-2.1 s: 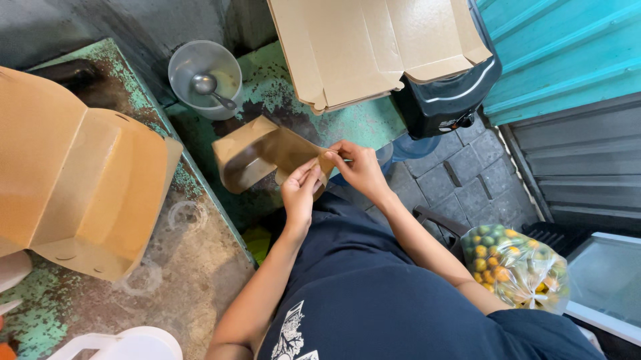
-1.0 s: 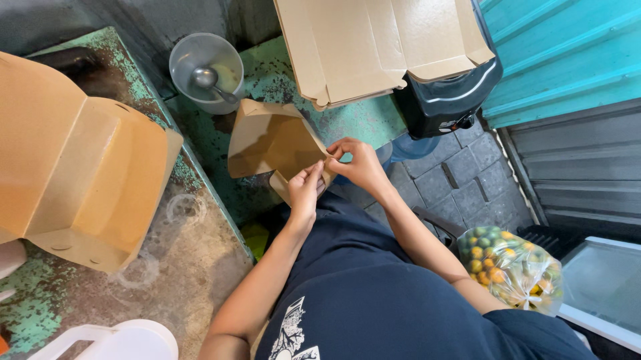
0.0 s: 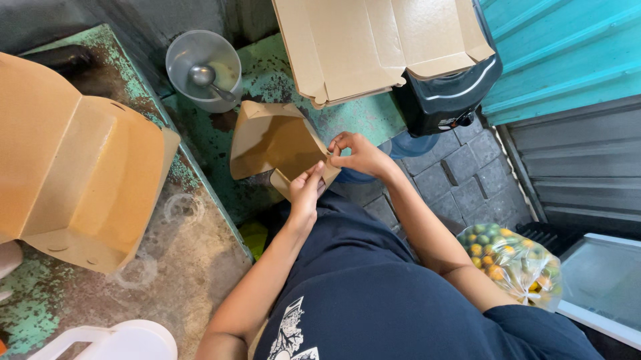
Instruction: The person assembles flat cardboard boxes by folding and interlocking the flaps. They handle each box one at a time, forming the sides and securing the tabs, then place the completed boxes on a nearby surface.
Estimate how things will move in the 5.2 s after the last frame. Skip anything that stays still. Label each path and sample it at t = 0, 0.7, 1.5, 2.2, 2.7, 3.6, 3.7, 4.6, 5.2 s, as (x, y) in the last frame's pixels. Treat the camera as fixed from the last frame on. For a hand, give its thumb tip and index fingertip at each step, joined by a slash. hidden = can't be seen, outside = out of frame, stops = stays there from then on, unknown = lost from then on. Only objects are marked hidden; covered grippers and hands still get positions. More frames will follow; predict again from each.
folded brown cardboard clamshell box: (281, 148) (274, 147) (267, 150) (267, 141) (267, 141) (268, 144) (266, 146) (263, 135) (306, 163)
left hand: (321, 161)/(326, 163) (317, 159)/(320, 159) (321, 156)/(322, 149) (317, 155)/(316, 140) (322, 164)/(315, 142) (326, 176)/(317, 144) (325, 177)/(316, 143) (294, 153)/(298, 150) (255, 165)/(227, 134)
right hand: (332, 163)/(334, 162) (328, 162)/(331, 157) (325, 151)/(327, 150) (324, 147)/(327, 146) (325, 152)/(328, 149) (325, 156)/(327, 154) (322, 155)/(326, 153) (319, 179)/(316, 144) (387, 128)/(360, 101)

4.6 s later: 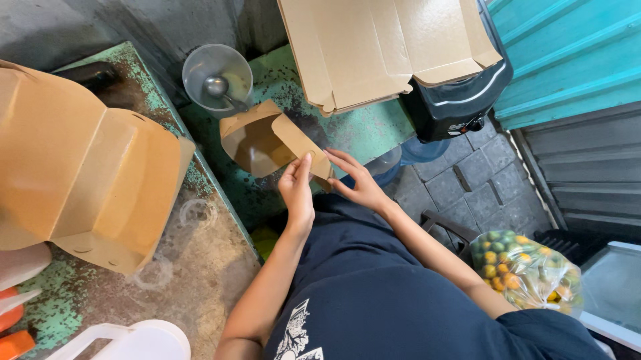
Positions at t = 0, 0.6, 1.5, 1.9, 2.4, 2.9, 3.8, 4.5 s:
folded brown cardboard clamshell box: (274, 142) (315, 170) (338, 180) (337, 165) (318, 152) (188, 116) (86, 148) (105, 153)
left hand: (304, 159)/(309, 156) (265, 172)/(239, 143) (282, 169)/(283, 167) (280, 160)/(296, 174) (263, 155)/(269, 151) (100, 191)/(61, 166) (38, 205)/(41, 204) (101, 214)/(96, 223)
right hand: (329, 184)/(325, 151) (394, 134)/(367, 109) (379, 145)/(378, 142) (380, 127)/(381, 120) (367, 116)/(379, 79) (234, 46)/(230, 18) (81, 80)/(80, 56) (87, 100)/(101, 90)

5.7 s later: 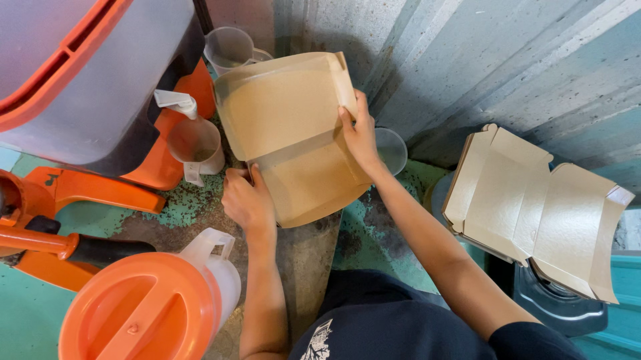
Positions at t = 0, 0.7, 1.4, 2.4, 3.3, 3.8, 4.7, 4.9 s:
folded brown cardboard clamshell box: (295, 140) (302, 136) (312, 129) (296, 135) stops
brown cardboard box blank: (536, 210) (536, 210) (536, 210) (536, 210) (536, 210) (515, 205) (559, 227) (554, 230)
left hand: (254, 167)/(245, 179) (256, 166)/(257, 172) (289, 165)/(255, 154) (250, 166)/(249, 160) (316, 179)/(312, 156) (437, 218)/(420, 187) (444, 196)/(443, 186) (439, 196)/(439, 193)
right hand: (338, 102)/(345, 84) (340, 99)/(361, 64) (346, 101)/(361, 64) (332, 111)/(328, 76) (495, 226)/(500, 206) (571, 267)/(603, 269) outside (615, 338)/(630, 336)

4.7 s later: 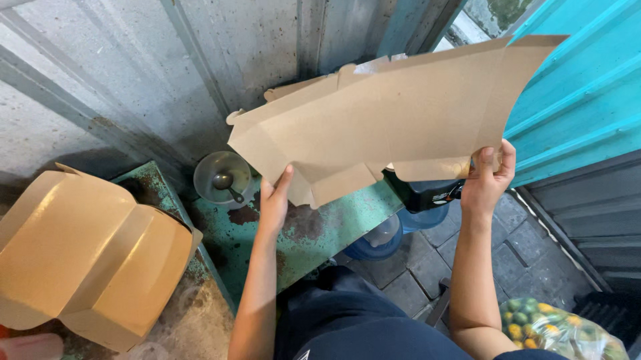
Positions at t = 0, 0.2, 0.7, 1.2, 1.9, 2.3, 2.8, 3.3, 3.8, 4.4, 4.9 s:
brown cardboard box blank: (376, 122) (374, 128) (334, 218) (330, 233) (342, 241) (322, 245) (312, 240) (307, 243) (334, 254) (333, 254) (326, 248)
left hand: (289, 169)/(287, 159) (282, 176)/(286, 170) (256, 223)/(253, 205) (281, 225)/(283, 211) (299, 218)/(303, 199) (297, 223)/(303, 204) (294, 218)/(289, 198) (290, 222)/(281, 211) (298, 222)/(286, 200) (291, 221)/(284, 219) (298, 227)/(306, 225)
right hand: (488, 150)/(493, 141) (471, 163)/(478, 153) (411, 207)/(412, 175) (346, 220)/(333, 211) (314, 223)/(308, 208) (335, 193)/(313, 214) (322, 228)/(310, 214) (308, 239)/(295, 224) (293, 210)/(297, 218) (298, 226)/(301, 223) (300, 213)/(308, 209)

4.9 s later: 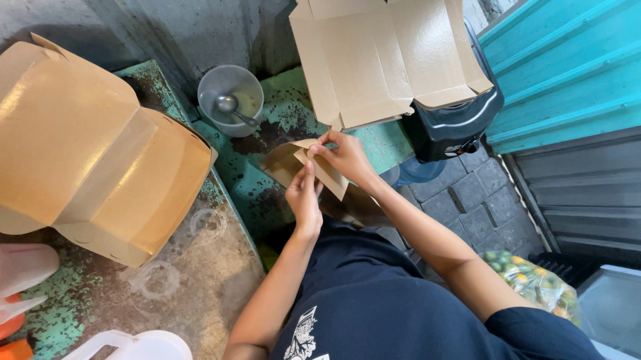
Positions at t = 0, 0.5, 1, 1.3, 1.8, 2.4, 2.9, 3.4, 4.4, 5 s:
left hand: (307, 164)/(314, 162) (299, 159)/(308, 162) (295, 157)/(301, 163) (294, 156)/(300, 162) (297, 154)/(297, 159) (293, 151)/(289, 152) (288, 144)/(284, 143) (317, 168)/(313, 156) (327, 172)/(326, 162) (339, 180)/(335, 167)
right hand: (313, 148)/(319, 146) (311, 149)/(318, 147) (309, 145)/(317, 143) (307, 147)/(317, 145) (307, 148)/(310, 145) (304, 145)/(312, 145) (334, 178)/(333, 174) (343, 181)/(344, 173) (334, 164)/(336, 159) (349, 173)/(327, 137)

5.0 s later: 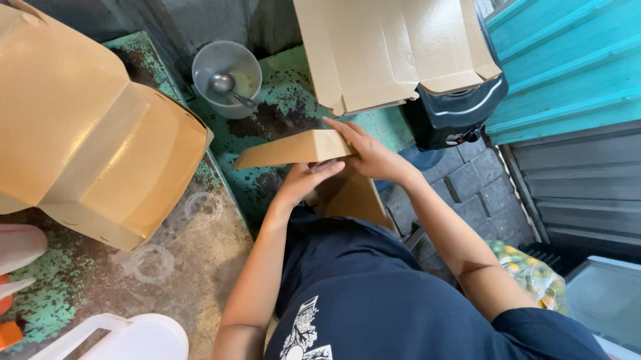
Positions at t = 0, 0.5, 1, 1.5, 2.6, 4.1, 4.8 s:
brown cardboard box blank: (325, 170) (323, 153) (310, 167) (310, 160) (317, 144) (315, 150) (316, 141)
left hand: (338, 165)/(335, 152) (283, 127)/(290, 119) (271, 126)/(287, 131) (266, 152)/(295, 143) (343, 179)/(343, 172) (339, 170)/(331, 168) (335, 173)/(330, 168)
right hand: (349, 158)/(327, 120) (357, 171)/(371, 146) (358, 159)/(341, 155) (302, 165)/(303, 153) (362, 185)/(366, 189) (348, 148)/(340, 151) (347, 153)/(338, 154)

